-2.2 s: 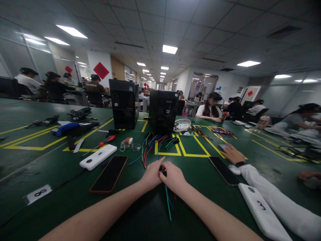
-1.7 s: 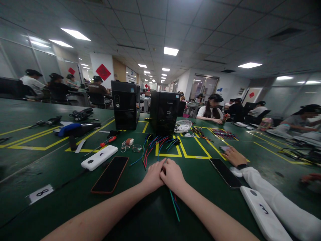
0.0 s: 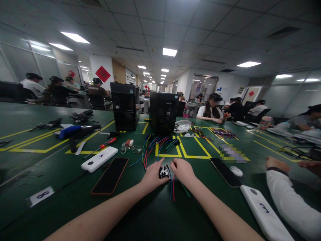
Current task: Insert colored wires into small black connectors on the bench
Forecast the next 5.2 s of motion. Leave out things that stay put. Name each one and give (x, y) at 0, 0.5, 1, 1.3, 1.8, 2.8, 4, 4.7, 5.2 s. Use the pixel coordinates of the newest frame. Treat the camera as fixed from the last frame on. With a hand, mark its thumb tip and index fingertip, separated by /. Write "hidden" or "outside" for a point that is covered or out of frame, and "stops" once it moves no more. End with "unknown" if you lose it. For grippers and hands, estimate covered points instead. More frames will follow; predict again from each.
small black connector with colored wires: (164, 173) (164, 173) (164, 173) (164, 173) (164, 173) (164, 173) (165, 173) (177, 165) (197, 156)
right hand: (172, 162)/(173, 167) (172, 173)/(177, 172) (176, 175)/(176, 172) (179, 170)/(176, 170) (177, 177)/(178, 175) (178, 173)/(178, 172) (177, 168)/(176, 168) (178, 166)/(177, 160) (198, 156)/(197, 152)

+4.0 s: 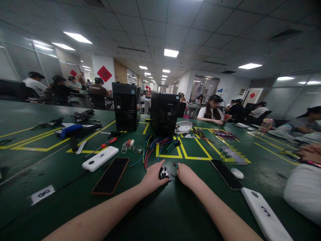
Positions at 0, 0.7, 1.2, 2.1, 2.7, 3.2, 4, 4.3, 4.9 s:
small black connector with colored wires: (165, 173) (177, 165) (197, 157) stops
right hand: (178, 169)/(177, 169) (178, 167)/(177, 161) (199, 157)/(197, 154) (203, 153)/(202, 152) (200, 155)/(199, 153) (200, 156)/(198, 154) (203, 156)/(201, 152) (203, 157)/(199, 154) (203, 154)/(200, 151)

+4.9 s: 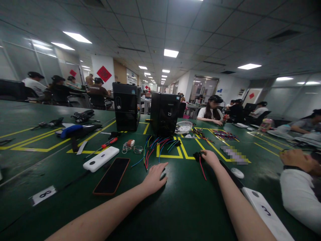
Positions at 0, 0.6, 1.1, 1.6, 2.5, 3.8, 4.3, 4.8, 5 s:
right hand: (203, 155)/(200, 151) (202, 153)/(198, 151) (201, 155)/(197, 152) (200, 152)/(199, 153) (198, 151)/(197, 152) (200, 158)/(198, 158) (199, 150)/(197, 151) stops

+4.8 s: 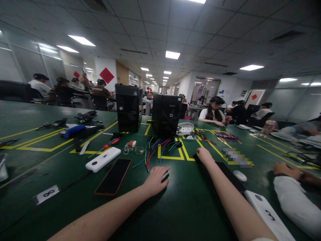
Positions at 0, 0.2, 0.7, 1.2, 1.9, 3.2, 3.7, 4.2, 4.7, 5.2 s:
small black connector with colored wires: (197, 157) (197, 157) (196, 157) (181, 165) (165, 173) stops
left hand: (167, 180)/(171, 169) (168, 181)/(171, 169) (167, 180)/(171, 170) (168, 180)/(170, 164) (167, 181)/(166, 160) (168, 180)/(167, 169) (168, 180)/(167, 170) (164, 177)/(164, 173) (170, 179)/(166, 171) (168, 178)/(165, 170)
right hand: (198, 152)/(197, 154) (198, 152)/(197, 155) (198, 152)/(197, 155) (183, 164)/(183, 164) (167, 168)/(172, 173) (170, 169)/(171, 174) (168, 166)/(173, 172) (166, 173)/(166, 172) (175, 165)/(177, 168) (171, 174)/(172, 176)

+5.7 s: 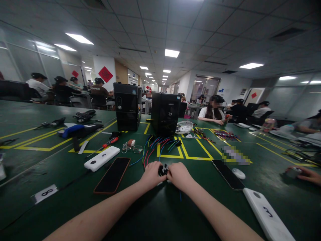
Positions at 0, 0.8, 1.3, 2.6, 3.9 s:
small black connector with colored wires: (163, 170) (165, 171) (165, 171) (187, 158) (201, 152)
right hand: (169, 171)/(170, 174) (173, 165)/(178, 169) (176, 177)/(177, 175) (188, 157)/(190, 157) (202, 149)/(200, 149)

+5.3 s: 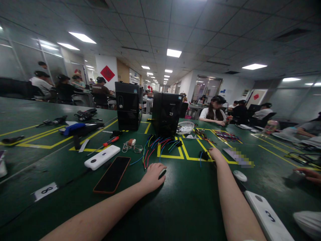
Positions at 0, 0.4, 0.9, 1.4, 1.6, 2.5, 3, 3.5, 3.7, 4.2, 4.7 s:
small black connector with colored wires: (205, 155) (205, 155) (205, 155) (204, 154) (204, 155) (202, 155) (203, 155) (206, 155) (206, 155) (205, 156) (184, 163)
right hand: (208, 151)/(206, 150) (209, 152)/(207, 151) (210, 153)/(207, 151) (207, 154)/(205, 153) (208, 153)/(205, 153) (203, 155)/(203, 155) (203, 156)/(205, 155) (209, 149)/(208, 150) (209, 151)/(207, 151) (208, 154)/(207, 154) (187, 161)/(185, 163)

